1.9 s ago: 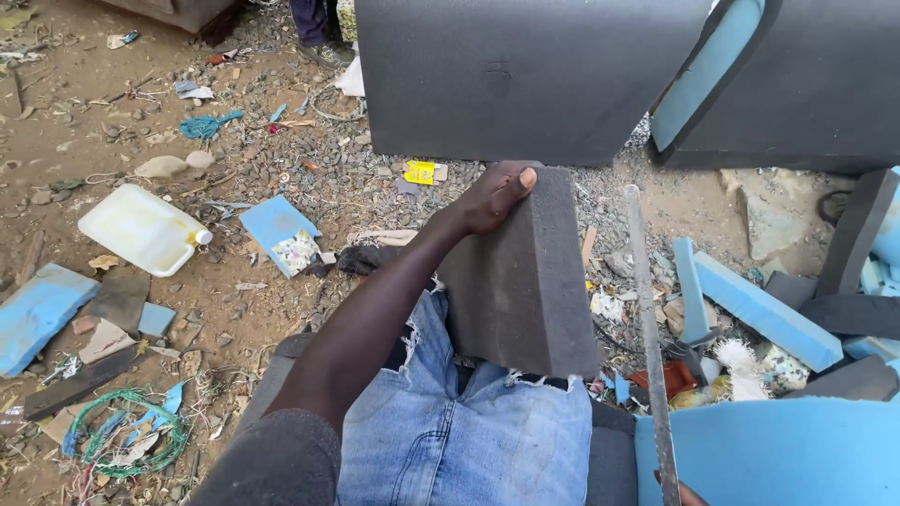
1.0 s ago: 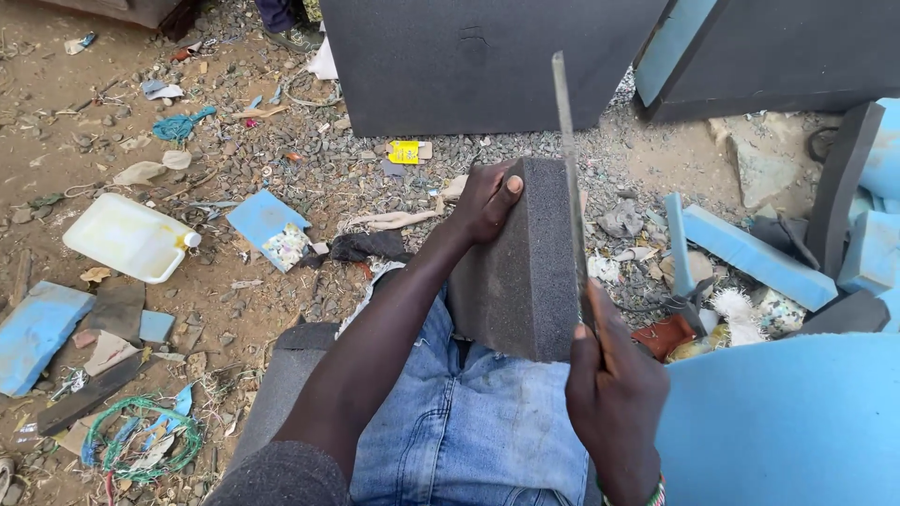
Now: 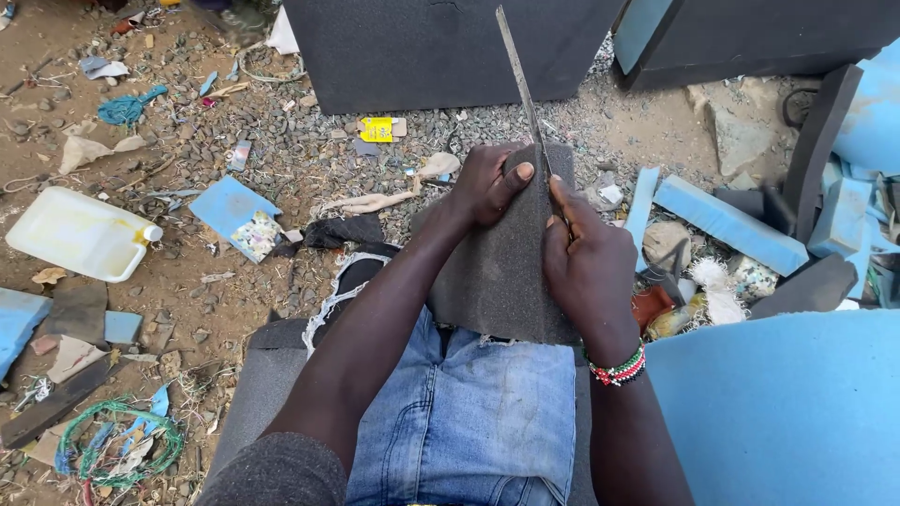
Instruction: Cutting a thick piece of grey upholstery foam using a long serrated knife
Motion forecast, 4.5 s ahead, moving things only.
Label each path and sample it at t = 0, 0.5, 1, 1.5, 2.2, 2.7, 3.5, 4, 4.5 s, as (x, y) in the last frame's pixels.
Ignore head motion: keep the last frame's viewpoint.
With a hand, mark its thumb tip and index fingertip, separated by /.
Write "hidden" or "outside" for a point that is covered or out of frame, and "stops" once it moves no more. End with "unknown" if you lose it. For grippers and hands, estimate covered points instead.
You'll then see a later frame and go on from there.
thick grey foam slab: (506, 253) (505, 248) (502, 244) (509, 251) (461, 224) (474, 224) stops
long serrated knife: (537, 141) (532, 168) (532, 171) (548, 174) (462, 138) (481, 164) (491, 191) (483, 179) (488, 207)
left hand: (531, 162)/(524, 176) (523, 157)/(516, 173) (544, 112)/(516, 92) (577, 186)/(559, 173) (485, 128)/(470, 106) (497, 133)/(481, 121) (507, 132)/(479, 122) (507, 132)/(483, 123) (494, 133)/(479, 123)
right hand: (557, 223)/(548, 180) (556, 259)/(543, 219) (547, 270)/(541, 229) (552, 262)/(552, 223) (507, 204)/(490, 166) (514, 228)/(499, 191) (527, 265)/(511, 227) (519, 248)/(503, 210) (531, 284)/(513, 241)

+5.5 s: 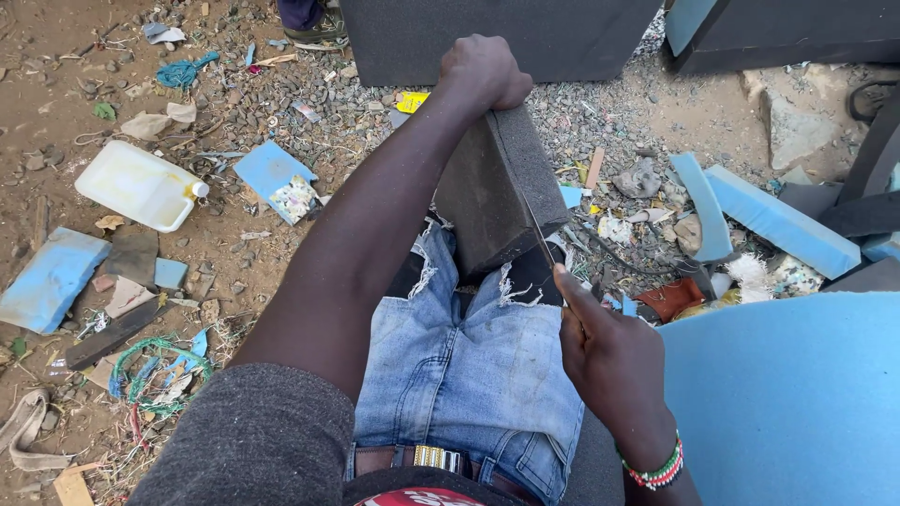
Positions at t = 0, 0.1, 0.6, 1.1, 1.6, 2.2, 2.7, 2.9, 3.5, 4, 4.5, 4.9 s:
thick grey foam slab: (495, 183) (496, 183) (492, 175) (492, 168) (503, 167) (545, 220) (537, 218) (537, 218) (550, 230) (530, 247) (538, 100) (521, 125)
long serrated knife: (532, 218) (536, 228) (534, 291) (547, 354) (537, 223) (629, 177) (589, 195) (585, 217) outside (782, 267) (669, 208) (668, 200)
left hand: (520, 79)/(497, 70) (516, 79)/(494, 70) (508, 70)/(483, 59) (530, 52)/(502, 71) (487, 74)/(497, 70) (590, 199)/(597, 176) (579, 191)/(583, 175) (572, 193)/(576, 179) (587, 194)/(585, 193) (503, 217)/(460, 219) (459, 90)/(471, 120) (401, 68)/(431, 100)
right hand: (570, 316)/(558, 272) (573, 328)/(561, 281) (549, 378)/(551, 343) (565, 461)/(571, 426) (559, 349)/(568, 319) (618, 311)/(637, 287) (595, 292)/(598, 259) (593, 318)/(595, 285) (788, 390)/(777, 362) (630, 301)/(612, 303) (557, 263)/(542, 269) (511, 244)/(505, 239)

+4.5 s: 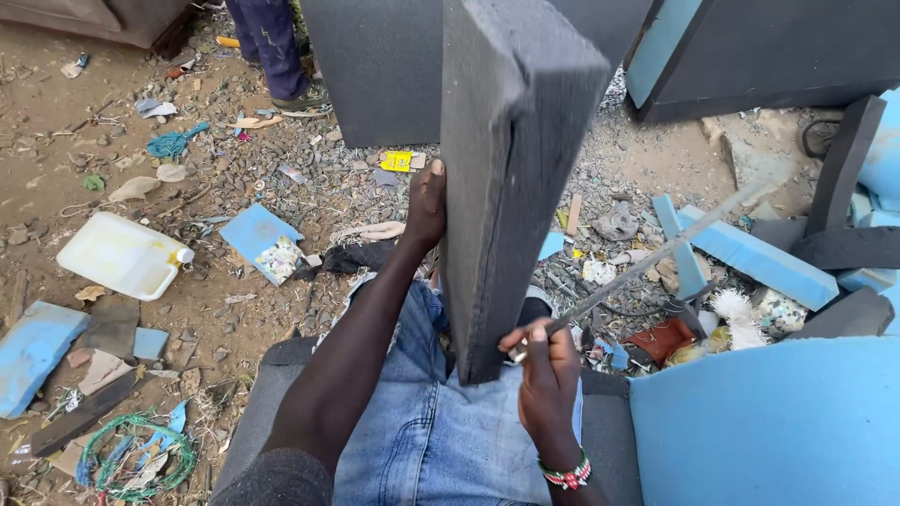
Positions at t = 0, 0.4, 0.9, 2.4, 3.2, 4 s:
thick grey foam slab: (506, 169) (494, 189) (505, 224) (526, 291) (533, 301) (548, 279)
long serrated knife: (640, 267) (638, 258) (637, 248) (542, 253) (572, 283) (594, 368)
left hand: (432, 161)/(446, 186) (376, 143)/(406, 169) (421, 160)/(441, 168) (516, 230)/(511, 201) (548, 253)/(540, 231) (613, 227)/(621, 189)
right hand: (537, 325)/(523, 332) (494, 302)/(487, 296) (541, 328)/(536, 311) (579, 396)/(587, 359) (602, 405)/(599, 367) (618, 496)/(616, 438)

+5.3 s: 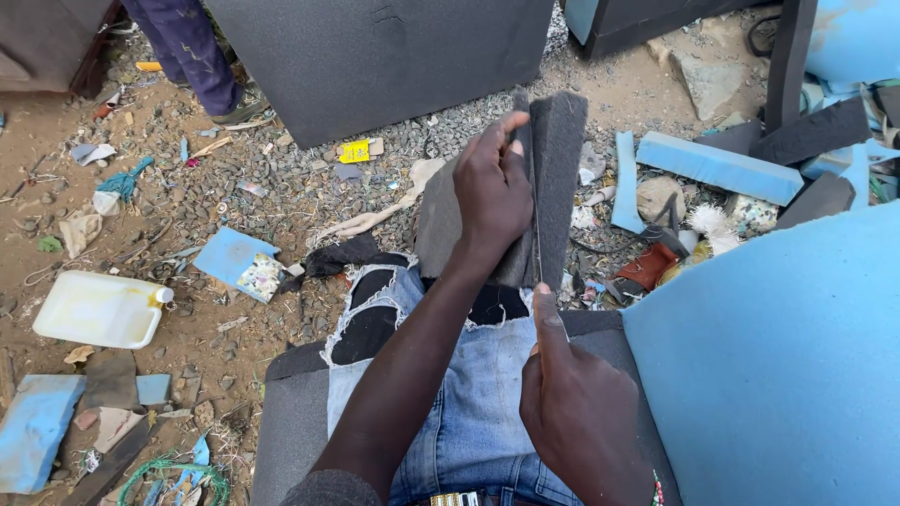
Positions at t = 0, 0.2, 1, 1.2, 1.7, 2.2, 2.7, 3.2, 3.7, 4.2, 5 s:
thick grey foam slab: (513, 208) (510, 181) (483, 149) (506, 143) (435, 142) (415, 138) (455, 140) (464, 149) stops
long serrated knife: (537, 246) (527, 248) (513, 276) (517, 277) (514, 269) (477, 242) (480, 184) (469, 110) (482, 213) (477, 236) (470, 140)
left hand: (511, 146)/(522, 115) (496, 120)/(505, 91) (472, 118)/(484, 100) (532, 233)/(523, 153) (466, 183)/(436, 142) (413, 148)/(400, 119) (453, 141)/(447, 126) (479, 181)/(466, 153) (449, 158)/(445, 138) (455, 101)/(432, 116) (444, 127)/(447, 142)
right hand: (533, 357)/(539, 286) (525, 372)/(532, 300) (551, 430)/(544, 368) (547, 419)/(540, 361) (592, 402)/(570, 351) (565, 366)/(543, 317) (514, 316)/(525, 295) (502, 239)/(502, 232) (505, 335)/(514, 336) (494, 369)/(504, 365) (493, 274)/(496, 287)

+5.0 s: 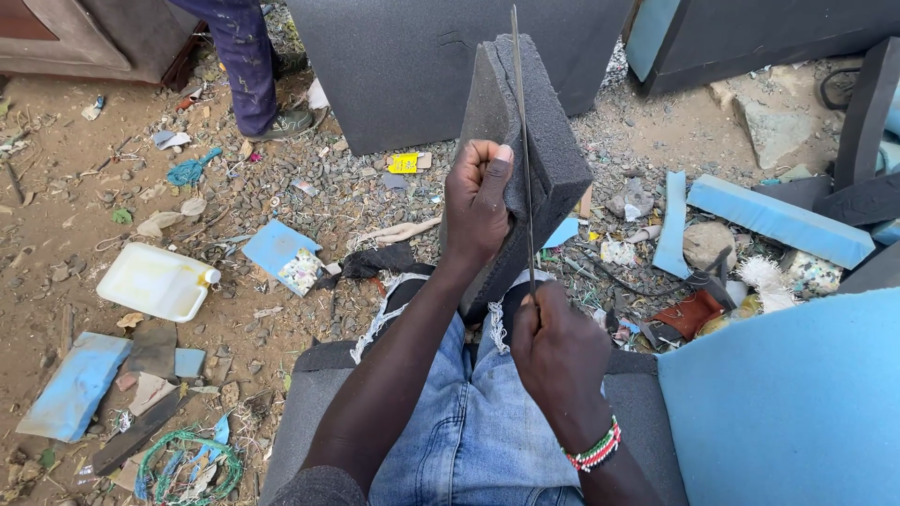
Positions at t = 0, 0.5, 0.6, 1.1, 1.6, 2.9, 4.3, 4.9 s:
thick grey foam slab: (520, 169) (507, 170) (497, 170) (441, 149) (476, 159) (413, 247) (400, 261) (416, 251)
long serrated knife: (526, 166) (506, 266) (499, 280) (595, 291) (615, 205) (626, 229) (492, 246) (525, 215)
left hand: (503, 151)/(504, 165) (472, 130)/(475, 147) (456, 119)/(461, 134) (339, 45)/(333, 50) (293, 60)/(278, 36) (308, 178)/(301, 153) (376, 120)/(291, 134) (375, 121)/(354, 114)
right hand: (533, 299)/(534, 313) (504, 385)/(514, 390) (499, 401)/(511, 404) (577, 430)/(567, 439) (590, 355)/(586, 360) (581, 364)/(577, 343) (505, 314)/(494, 329) (542, 353)/(531, 366)

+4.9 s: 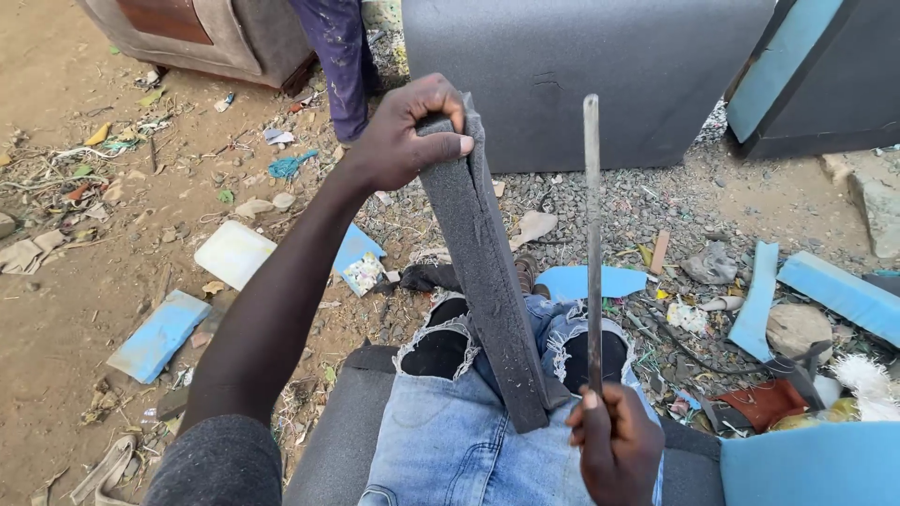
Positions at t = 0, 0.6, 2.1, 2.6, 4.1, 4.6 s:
thick grey foam slab: (484, 267) (496, 275) (513, 266) (500, 258) (516, 223) (504, 230)
long serrated knife: (593, 253) (518, 291) (529, 228) (518, 281) (535, 283) (556, 297)
left hand: (471, 144)/(453, 136) (466, 142)/(497, 135) (531, 143)/(529, 131) (508, 133)/(505, 130) (513, 262)/(502, 257) (515, 252)/(468, 200)
right hand: (589, 394)/(575, 406) (562, 435)/(560, 438) (535, 276)/(543, 290) (530, 344)/(539, 362) (539, 329)/(534, 342) (578, 335)/(579, 359)

